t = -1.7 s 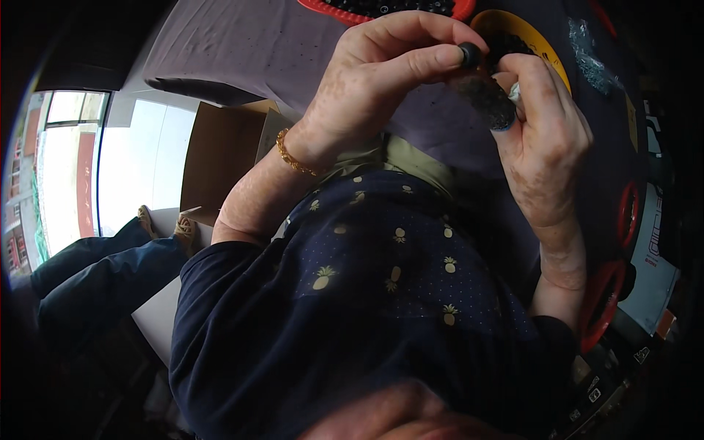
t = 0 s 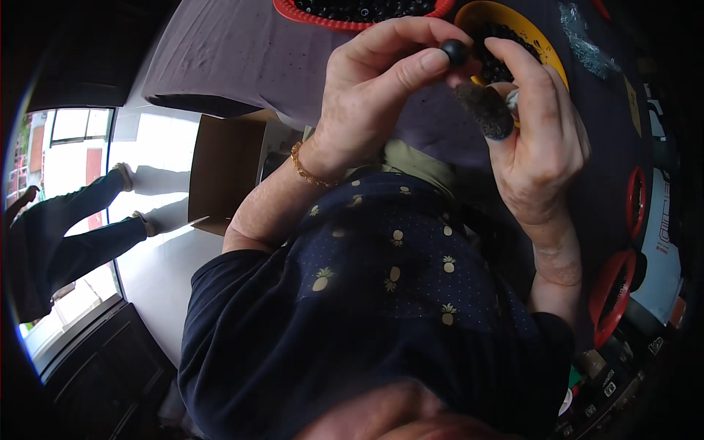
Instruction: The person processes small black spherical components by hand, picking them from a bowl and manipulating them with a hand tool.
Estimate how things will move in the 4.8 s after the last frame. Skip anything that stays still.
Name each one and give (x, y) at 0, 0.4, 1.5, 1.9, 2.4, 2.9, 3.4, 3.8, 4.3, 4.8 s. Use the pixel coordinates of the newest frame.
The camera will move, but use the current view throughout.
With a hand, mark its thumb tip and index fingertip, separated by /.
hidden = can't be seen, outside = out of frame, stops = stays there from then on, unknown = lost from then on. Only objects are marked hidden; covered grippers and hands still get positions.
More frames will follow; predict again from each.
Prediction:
small knife with white-wrapped handle: (513, 99) (502, 77) (503, 89) (502, 86) (501, 82) (499, 81) (502, 80) (501, 80) (494, 77) (495, 74)
small black bead: (453, 52) (459, 62) (461, 62) (461, 59) (463, 64) (465, 69) (465, 71) (465, 69) (461, 65) (460, 61)
left hand: (435, 58)/(454, 36) (444, 72)/(463, 49) (446, 64)/(461, 43) (443, 63)/(462, 43) (445, 64)/(463, 44) (452, 77)/(469, 55) (450, 80)/(470, 56) (452, 79)/(470, 54) (448, 75)/(467, 51) (453, 79)/(466, 49)
right hand: (478, 78)/(491, 53) (491, 75)/(495, 48) (483, 83)/(497, 66) (499, 88)/(495, 62) (471, 79)/(499, 54) (469, 74)/(492, 54) (453, 76)/(492, 55) (450, 77)/(489, 53) (453, 67)/(488, 52) (450, 66)/(483, 52)

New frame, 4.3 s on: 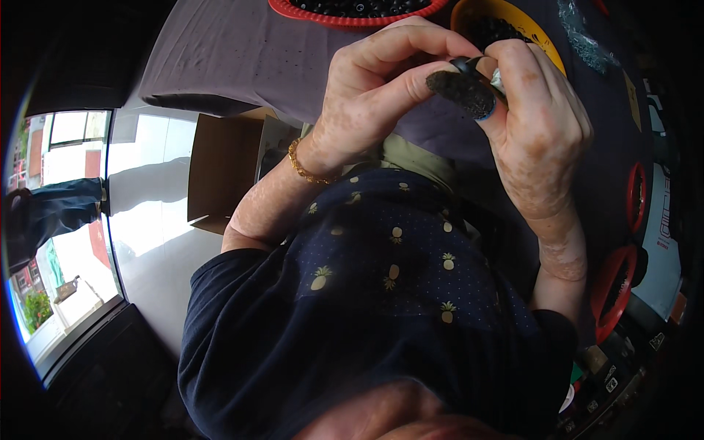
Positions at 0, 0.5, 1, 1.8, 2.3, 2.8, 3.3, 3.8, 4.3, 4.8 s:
small knife with white-wrapped handle: (496, 77) (497, 75) (500, 74) (507, 137) (485, 125) (549, 125) (537, 117) hidden hidden hidden
small black bead: (462, 65) (462, 62) (465, 57) (456, 55) (454, 49) (503, 77) (521, 100) hidden hidden hidden
left hand: (449, 75)/(469, 51) (455, 80)/(467, 49) (450, 70)/(467, 41) (436, 57)/(469, 45) (441, 49)/(468, 35) (488, 76)/(512, 66) (513, 102)/(527, 93) (500, 60)/(509, 46) outside outside
right hand: (454, 67)/(489, 52) (452, 66)/(485, 52) (450, 68)/(489, 51) (469, 117)/(503, 60) (453, 113)/(476, 53) (517, 116)/(548, 86) (514, 103)/(538, 98) (544, 118)/(555, 110) (519, 120)/(529, 110) (515, 98)/(515, 84)

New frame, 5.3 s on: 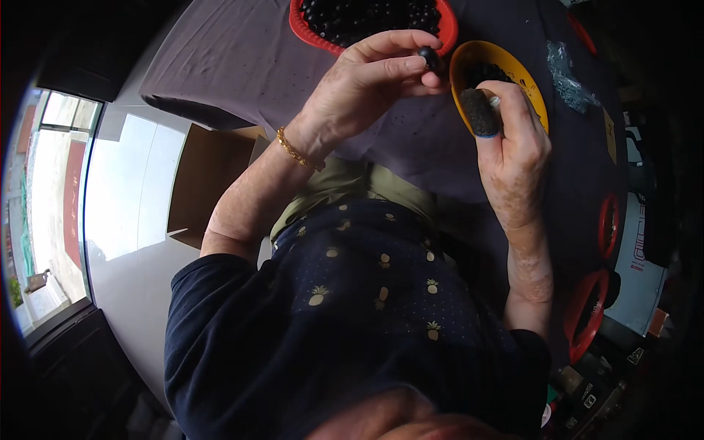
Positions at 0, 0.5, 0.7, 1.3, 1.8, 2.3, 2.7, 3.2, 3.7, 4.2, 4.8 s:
small knife with white-wrapped handle: (494, 101) (458, 119) (455, 137) (487, 138) (485, 141) (486, 145) (480, 152) (487, 169) (493, 149) (487, 154) (482, 197)
small black bead: (428, 57) (391, 67) (413, 91) (456, 130) (463, 137) (466, 142) (464, 149) (459, 142) (468, 139) (471, 139) (465, 132)
left hand: (412, 60)/(433, 41) (390, 73)/(410, 58) (407, 97)/(431, 77) (444, 122)/(461, 118) (452, 131)/(471, 127) (457, 139)/(476, 135) (450, 139)/(471, 145) (453, 133)/(470, 142) (458, 132)/(480, 130) (456, 129)/(481, 132) (454, 126)/(479, 125)
right hand: (472, 100)/(480, 90) (459, 135)/(461, 113) (464, 149)/(457, 131) (448, 145)/(485, 123) (449, 148)/(486, 128) (447, 153)/(481, 131) (451, 157)/(481, 145) (453, 172)/(486, 156) (455, 153)/(489, 139) (463, 147)/(487, 141) (455, 185)/(478, 139)

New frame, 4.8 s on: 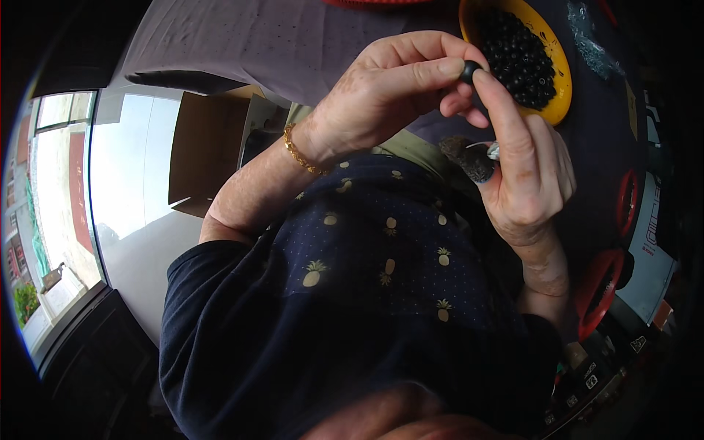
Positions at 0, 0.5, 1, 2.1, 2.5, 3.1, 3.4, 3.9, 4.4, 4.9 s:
small knife with white-wrapped handle: (493, 151) (527, 111) (509, 93) (517, 93) (508, 105) (480, 138) (479, 129) (546, 146) (521, 138) (512, 112)
small black bead: (470, 71) (469, 67) (477, 73) (481, 75) (486, 81) (469, 63) hidden hidden hidden hidden
left hand: (455, 63)/(487, 65) (446, 55)/(483, 61) (459, 61)/(488, 62) (462, 63)/(492, 66) (466, 68)/(495, 70) (459, 53)/(482, 56) (465, 58)/(477, 61) (511, 71)/(524, 57) outside outside
right hand: (460, 134)/(486, 81) (483, 102)/(515, 68) (472, 90)/(507, 65) (478, 91)/(512, 76) (482, 95)/(508, 88) (484, 115)/(483, 72) (479, 121)/(489, 68) (529, 128)/(548, 103) (505, 124)/(521, 102) (494, 101)/(502, 73)

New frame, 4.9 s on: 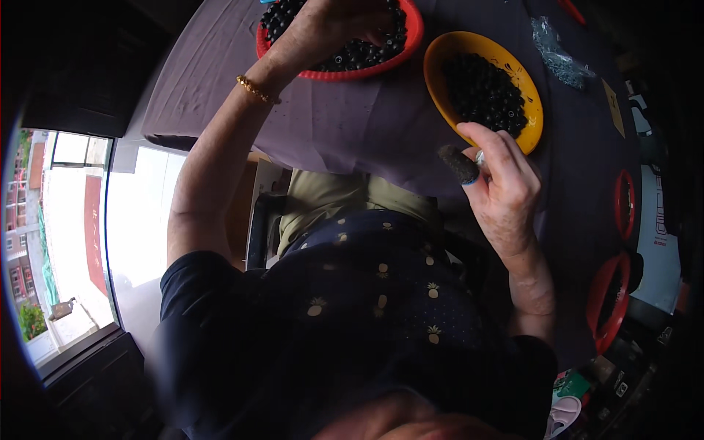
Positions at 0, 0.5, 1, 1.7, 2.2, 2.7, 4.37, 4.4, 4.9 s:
small knife with white-wrapped handle: (480, 157) (462, 146) (469, 180) (467, 142) (469, 147) (465, 159) (470, 139) stops
small black bead: hidden (426, 113) (441, 131) (441, 145) (446, 148) (446, 156) (445, 132) (444, 129) (438, 121)
left hand: (371, 22)/(374, 22) (410, 94)/(440, 98) (419, 134)/(449, 121) (424, 145)/(446, 130) (432, 146)/(453, 132) (432, 149)/(454, 145) (433, 145)/(450, 118) (433, 147)/(448, 114) (425, 126)/(442, 107)
right hand: (464, 150)/(465, 124) (427, 129)/(437, 95) (445, 146)/(460, 114) (426, 154)/(464, 126) (438, 153)/(469, 132) (436, 162)/(468, 155) (439, 137)/(468, 128) (437, 136)/(466, 126) (437, 143)/(470, 124)

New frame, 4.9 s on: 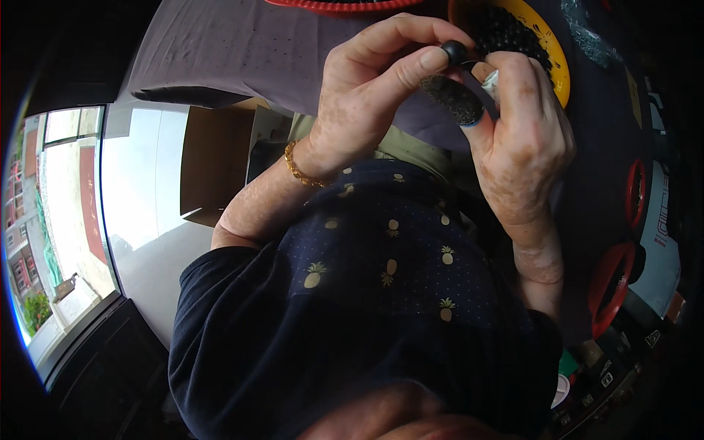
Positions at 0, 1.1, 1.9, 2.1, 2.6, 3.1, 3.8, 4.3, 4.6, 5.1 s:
small knife with white-wrapped handle: (489, 80) (505, 74) (505, 75) (505, 75) (504, 77) (499, 78) (498, 71) (488, 76) (497, 101) (506, 93)
small black bead: (452, 53) (460, 54) (465, 58) (466, 58) (465, 61) (466, 55) (462, 50) (463, 56) (452, 59) (452, 57)
left hand: (437, 56)/(458, 39) (446, 59)/(467, 42) (450, 77)/(464, 37) (450, 76)/(467, 38) (456, 68)/(474, 49) (454, 84)/(481, 69) (448, 61)/(467, 36) (448, 54)/(472, 46) (430, 42)/(470, 53) (431, 40)/(474, 45)
right hand: (450, 79)/(489, 62) (463, 72)/(494, 60) (460, 78)/(504, 62) (460, 78)/(504, 62) (462, 75)/(501, 69) (462, 70)/(495, 61) (460, 68)/(492, 62) (465, 73)/(488, 62) (479, 92)/(493, 90) (470, 89)/(500, 68)

